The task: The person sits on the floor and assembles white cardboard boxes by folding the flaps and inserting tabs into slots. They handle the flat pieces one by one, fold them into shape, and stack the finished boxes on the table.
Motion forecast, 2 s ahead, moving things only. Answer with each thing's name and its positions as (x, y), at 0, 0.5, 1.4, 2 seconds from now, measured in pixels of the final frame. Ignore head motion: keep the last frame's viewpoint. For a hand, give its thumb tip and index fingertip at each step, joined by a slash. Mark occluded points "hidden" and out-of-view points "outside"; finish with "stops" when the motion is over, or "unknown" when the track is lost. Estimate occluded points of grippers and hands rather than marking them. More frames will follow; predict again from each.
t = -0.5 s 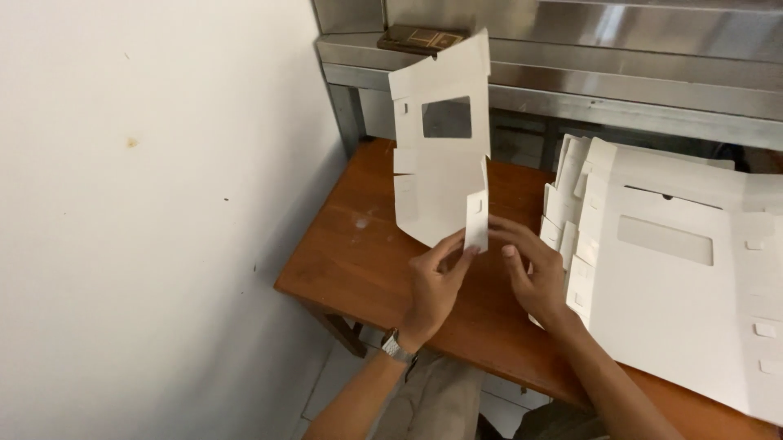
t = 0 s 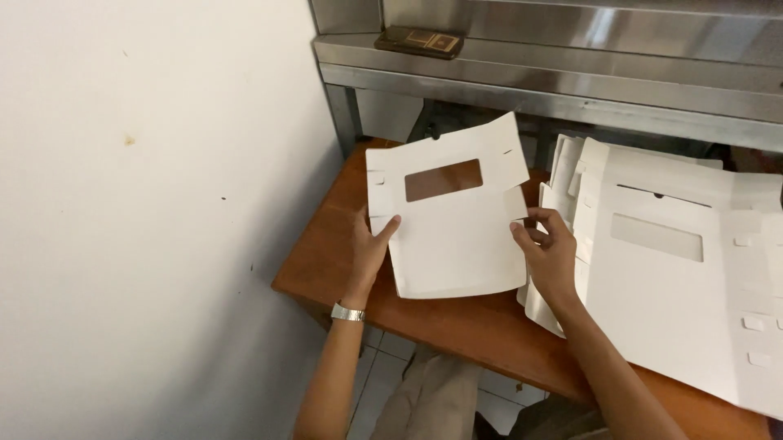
left hand: (406, 216)/(360, 201) (416, 249)/(392, 216) (379, 213)/(400, 227) (395, 223)/(402, 226)
right hand: (512, 228)/(522, 216) (528, 223)/(521, 214) (520, 227)/(512, 232) (524, 231)/(528, 218)

